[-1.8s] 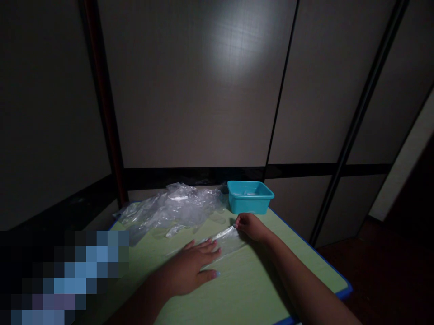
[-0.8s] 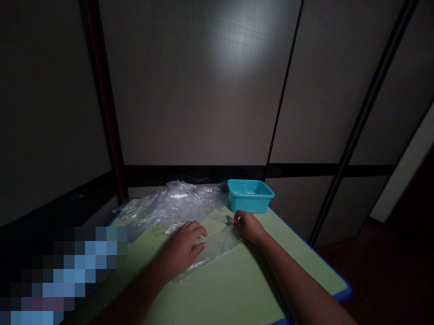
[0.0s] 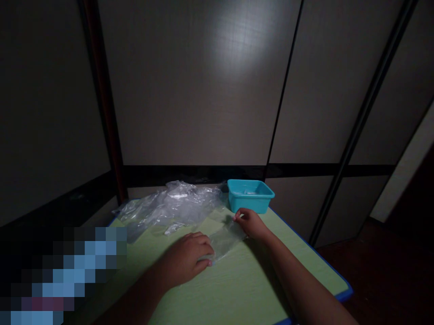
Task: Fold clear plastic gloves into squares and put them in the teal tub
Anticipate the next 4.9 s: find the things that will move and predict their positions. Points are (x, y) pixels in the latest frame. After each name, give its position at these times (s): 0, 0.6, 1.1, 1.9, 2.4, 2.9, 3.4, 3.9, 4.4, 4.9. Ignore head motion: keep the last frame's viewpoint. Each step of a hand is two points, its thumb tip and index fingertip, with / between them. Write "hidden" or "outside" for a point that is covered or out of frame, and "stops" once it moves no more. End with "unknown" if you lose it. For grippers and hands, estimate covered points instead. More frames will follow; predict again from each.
clear plastic glove: (220, 243) (224, 240) (224, 240) (220, 241) (214, 254) (206, 254) (204, 255) (203, 255) stops
left hand: (213, 263)/(217, 258) (214, 270)/(224, 255) (217, 268)/(226, 256) (219, 257)/(221, 259) (195, 218)/(207, 234) (197, 217)/(208, 228) (203, 226)/(211, 232) (202, 235)/(200, 231) (189, 218)/(186, 226) (194, 229)/(194, 233)
right hand: (233, 216)/(236, 220) (232, 211)/(236, 217) (230, 210)/(232, 218) (223, 214)/(225, 220) (222, 220)/(222, 225) (219, 225)/(210, 236) (217, 225)/(211, 227) (214, 238)/(219, 240) (213, 242)/(216, 244) (213, 242)/(215, 244)

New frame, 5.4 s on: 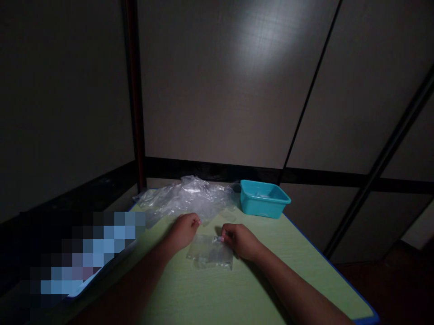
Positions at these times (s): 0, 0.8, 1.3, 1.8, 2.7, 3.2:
clear plastic glove: (211, 252) (222, 257) (222, 254) (221, 253) (219, 250) (223, 252)
left hand: (199, 223)/(201, 226) (223, 247)/(220, 226) (226, 254)/(219, 228) (229, 263)/(219, 228) (229, 275)/(220, 229) (228, 253)/(218, 228)
right hand: (224, 239)/(224, 242) (223, 241)/(223, 243) (223, 236)/(221, 236) (223, 238)/(220, 237) (228, 278)/(214, 249) (242, 299)/(230, 260)

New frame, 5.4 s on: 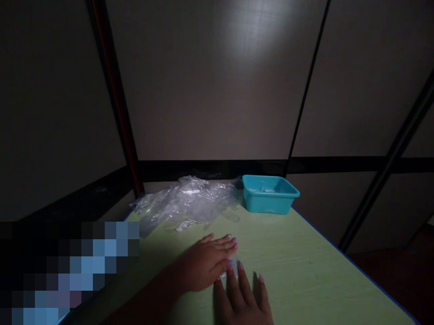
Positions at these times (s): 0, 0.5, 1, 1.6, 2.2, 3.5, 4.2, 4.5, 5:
clear plastic glove: (230, 265) (213, 265) (212, 268) (212, 278) (215, 273) (214, 274) (215, 275) (215, 274) (230, 265)
left hand: (230, 264)/(243, 249) (216, 242)/(226, 233) (217, 243)/(215, 250) (201, 211)/(210, 236) (210, 221)/(204, 244) (219, 239)/(217, 246) (210, 222)/(217, 245) (215, 233)/(209, 247) (225, 274)/(227, 268)

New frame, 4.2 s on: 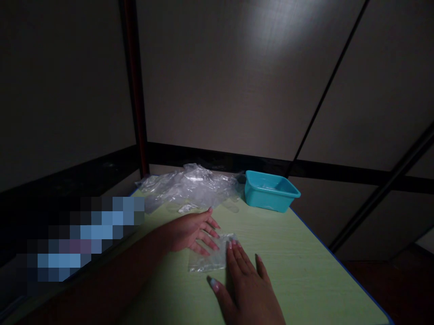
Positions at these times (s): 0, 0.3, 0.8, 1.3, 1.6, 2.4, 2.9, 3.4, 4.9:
clear plastic glove: (213, 255) (213, 253) (228, 248) (235, 245) (237, 244) (226, 247) (224, 245) (221, 251) (225, 238)
left hand: (214, 207)/(217, 229) (217, 218)/(209, 230) (223, 254)/(225, 250) (224, 268)/(235, 254) (224, 275)/(237, 260) (223, 236)/(227, 219) (226, 233)/(227, 232) (232, 236)/(234, 233) (223, 245)/(228, 237)
right hand: (215, 283)/(227, 245) (214, 282)/(227, 245) (232, 280)/(235, 240) (247, 226)/(253, 233) (237, 226)/(245, 231) (234, 218)/(238, 224) (235, 215)/(238, 220) (234, 219)/(235, 225) (244, 210)/(243, 215)

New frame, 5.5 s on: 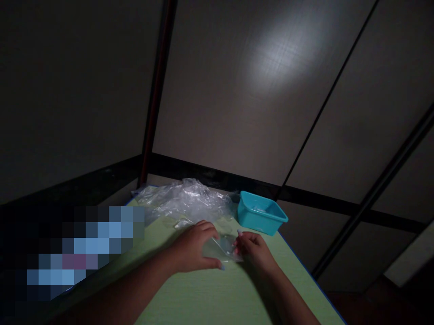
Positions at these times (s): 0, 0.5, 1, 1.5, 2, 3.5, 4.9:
clear plastic glove: (224, 250) (222, 269) (220, 269) (218, 269) hidden (232, 266) (232, 265)
left hand: (219, 265)/(220, 241) (217, 266)/(222, 247) (210, 266)/(215, 232) (209, 272)/(214, 233) unknown
right hand: (240, 231)/(235, 244) (234, 244)/(237, 256) (230, 258)/(227, 235) (226, 281)/(223, 239) unknown

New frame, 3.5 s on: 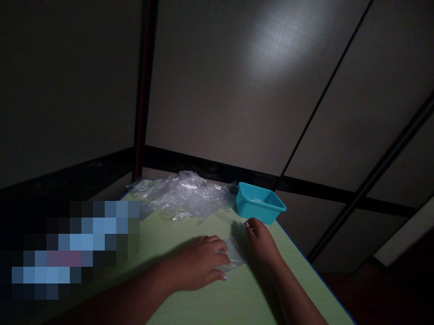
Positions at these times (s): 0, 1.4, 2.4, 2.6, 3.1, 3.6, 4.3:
clear plastic glove: (231, 255) (230, 254) (231, 250) (231, 249) (227, 251) (228, 247) (217, 255)
left hand: (224, 282)/(231, 268) (219, 277)/(227, 268) (223, 281)/(230, 270) (223, 282)/(231, 270) (222, 283)/(234, 268) (222, 283)/(231, 271) (212, 221)/(212, 239)
right hand: (247, 224)/(245, 227) (235, 247)/(240, 251) (236, 239)/(241, 244) (236, 237)/(242, 242) (238, 239)/(232, 242) (228, 256)/(220, 237) (228, 261)/(221, 231)

